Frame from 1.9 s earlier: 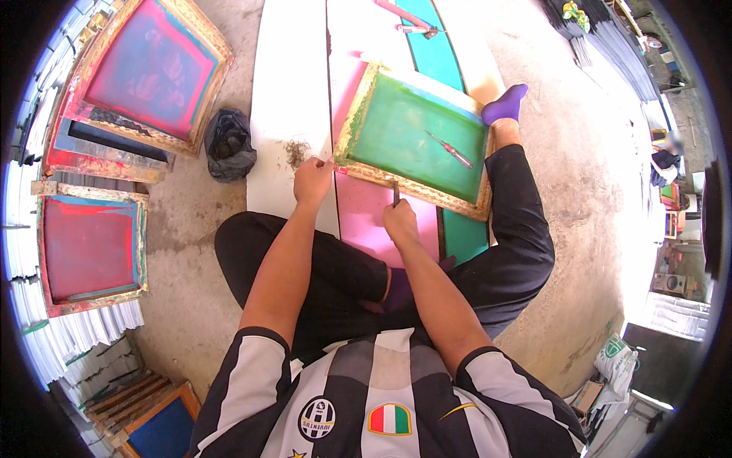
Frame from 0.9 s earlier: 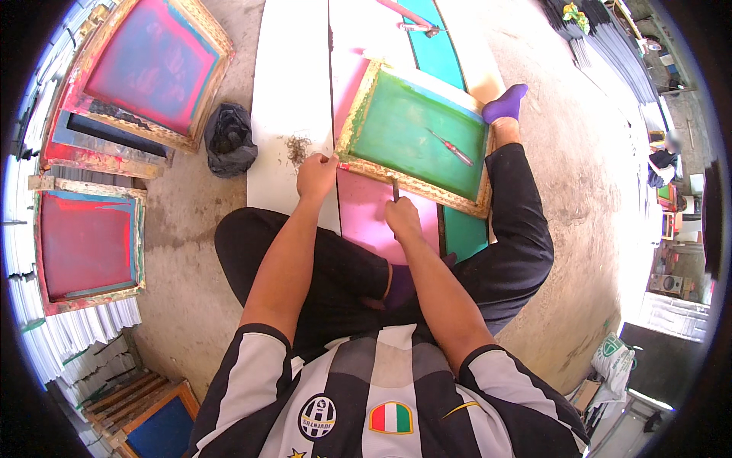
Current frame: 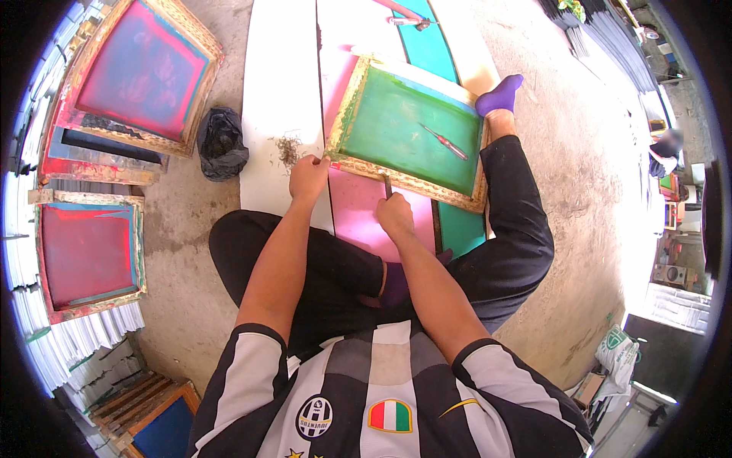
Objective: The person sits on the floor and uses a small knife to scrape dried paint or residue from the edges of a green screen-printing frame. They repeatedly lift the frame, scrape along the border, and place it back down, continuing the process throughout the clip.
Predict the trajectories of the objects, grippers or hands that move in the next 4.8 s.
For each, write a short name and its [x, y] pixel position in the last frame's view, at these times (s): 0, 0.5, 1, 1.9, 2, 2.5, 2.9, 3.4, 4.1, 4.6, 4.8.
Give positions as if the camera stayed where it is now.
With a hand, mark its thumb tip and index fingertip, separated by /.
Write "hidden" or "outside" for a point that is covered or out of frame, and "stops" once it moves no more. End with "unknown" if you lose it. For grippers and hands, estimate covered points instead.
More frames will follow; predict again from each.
black-handled pliers: [389, 192] [377, 207] [368, 215] [383, 199] [384, 198] [384, 197] [380, 206] [367, 212] [380, 199] stops
left hand: [327, 158]/[319, 166] [358, 188]/[358, 180] [352, 184]/[349, 183] [306, 152]/[294, 164] [308, 153]/[297, 163] [311, 153]/[301, 164] [334, 162]/[327, 161] [351, 186]/[349, 185] [303, 154]/[292, 162] stops
right hand: [385, 201]/[390, 204] [372, 211]/[371, 217] [361, 219]/[358, 214] [376, 201]/[379, 210] [380, 201]/[381, 210] [379, 201]/[382, 210] [369, 207]/[368, 209] [360, 216]/[358, 220] [372, 198]/[372, 206] stops

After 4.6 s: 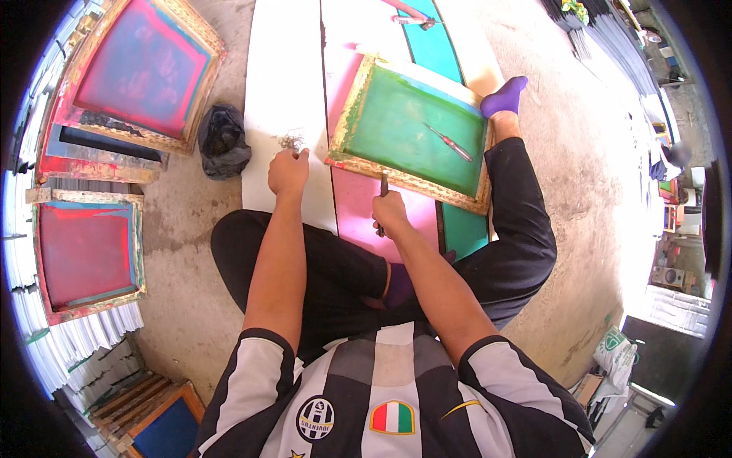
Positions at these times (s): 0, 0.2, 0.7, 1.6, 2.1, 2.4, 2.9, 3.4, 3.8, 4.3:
black-handled pliers: [383, 198] [383, 199] [372, 209] [401, 196] [398, 194] [391, 192] [392, 196] [328, 181] [309, 184] [382, 202]
left hand: [306, 152]/[297, 160] [310, 153]/[300, 162] [362, 189]/[360, 181] [361, 177]/[355, 176] [362, 176]/[356, 174] [362, 177]/[357, 173] [358, 181]/[353, 178] [311, 149]/[318, 157] [286, 145]/[293, 153] [294, 145]/[290, 149]
right hand: [378, 199]/[377, 208] [373, 199]/[372, 206] [364, 213]/[359, 210] [399, 199]/[402, 204] [397, 198]/[398, 205] [390, 198]/[397, 199] [384, 201]/[389, 208] [316, 188]/[316, 187] [299, 187]/[299, 192] [381, 209]/[383, 213]

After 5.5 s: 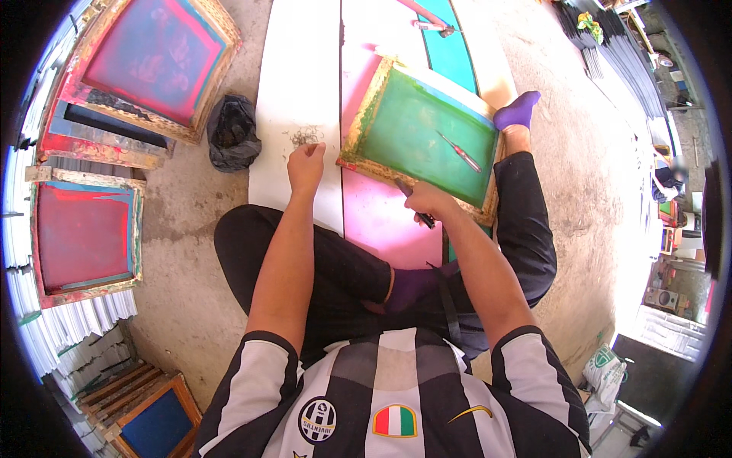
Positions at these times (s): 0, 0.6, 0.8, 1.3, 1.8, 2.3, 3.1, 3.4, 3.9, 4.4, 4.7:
black-handled pliers: [413, 199] [401, 198] [400, 201] [371, 203] [361, 203] [405, 209] [405, 204] [399, 200] [400, 203] [382, 217] [399, 213]
left hand: [321, 144]/[316, 147] [324, 147]/[318, 150] [323, 146]/[318, 148] [366, 177]/[362, 186] [326, 151]/[327, 157] [299, 142]/[303, 152] [306, 142]/[309, 149] [311, 143]/[312, 152] [361, 170]/[358, 166] [369, 192]/[370, 186] [340, 163]/[336, 162]
right hand: [415, 202]/[416, 211] [399, 206]/[406, 205] [397, 207]/[404, 205] [365, 211]/[367, 216] [353, 207]/[351, 204] [395, 206]/[397, 210] [399, 203]/[400, 209] [395, 205]/[399, 213] [394, 207]/[397, 212] [374, 226]/[370, 222] [389, 215]/[387, 217]

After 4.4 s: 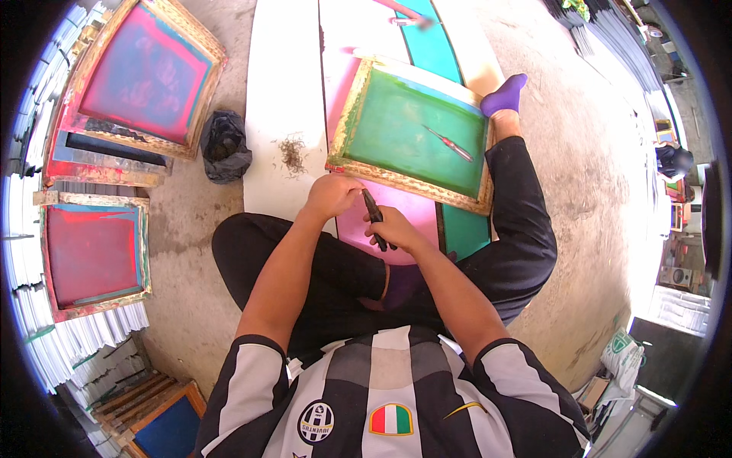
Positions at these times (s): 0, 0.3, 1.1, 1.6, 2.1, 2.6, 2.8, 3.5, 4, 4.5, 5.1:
black-handled pliers: [375, 215] [393, 210] [398, 199] [393, 198] [365, 207] [387, 205] [395, 206] [399, 198] [392, 197] [365, 202] [359, 207]
left hand: [359, 191]/[361, 185] [330, 166]/[326, 165] [320, 157]/[310, 168] [329, 160]/[321, 164] [353, 183]/[353, 189] [305, 154]/[306, 165] [294, 151]/[298, 160] [301, 148]/[304, 158] [302, 150]/[305, 159] [345, 169]/[343, 177] [337, 165]/[335, 174]
right hand: [368, 225]/[365, 221] [383, 213]/[382, 214] [392, 203]/[394, 209] [387, 204]/[392, 209] [359, 217]/[363, 223] [379, 209]/[382, 214] [389, 210]/[392, 216] [400, 203]/[401, 207] [395, 203]/[397, 201] [362, 210]/[365, 207] [353, 213]/[347, 209]

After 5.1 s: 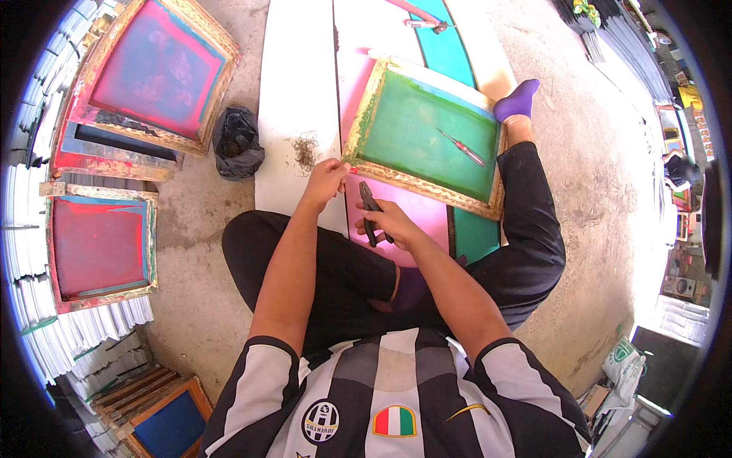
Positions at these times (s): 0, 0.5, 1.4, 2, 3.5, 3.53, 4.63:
black-handled pliers: [371, 207] [411, 201] [406, 203] [405, 199] [380, 205] [381, 205] [402, 203]
left hand: [350, 165]/[348, 174] [307, 146]/[313, 157] [313, 146]/[317, 156] [314, 148]/[317, 156] [366, 176]/[365, 182] [367, 176]/[366, 182] [286, 160]/[292, 163]
right hand: [365, 214]/[359, 209] [412, 208]/[412, 202] [398, 205]/[401, 207] [402, 204]/[410, 204] [371, 209]/[369, 208] [372, 209]/[369, 208] [393, 203]/[397, 215]

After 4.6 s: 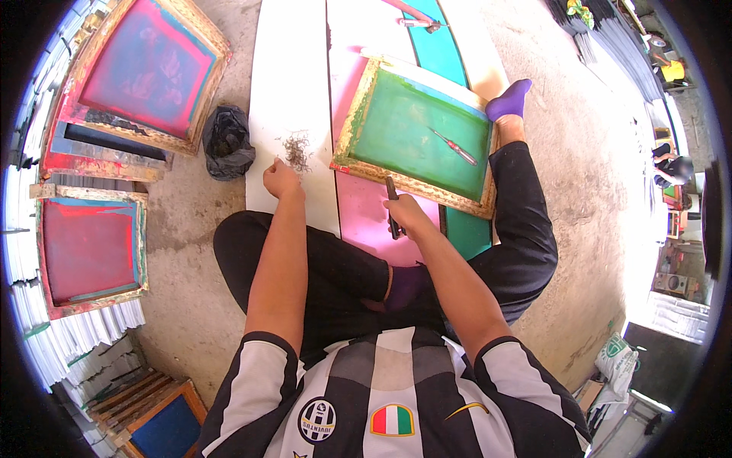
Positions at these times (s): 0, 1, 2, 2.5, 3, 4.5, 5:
black-handled pliers: [393, 203] [389, 200] [367, 207] [385, 203] stops
left hand: [276, 160]/[282, 162] [293, 152]/[296, 158] [344, 163]/[343, 173] [291, 148]/[299, 157] [295, 146]/[304, 156] stops
right hand: [384, 202]/[388, 214] [384, 203]/[384, 208] [359, 201]/[357, 206] [375, 197]/[377, 209] [377, 199]/[380, 209] [384, 203]/[384, 210] [384, 205]/[383, 209]

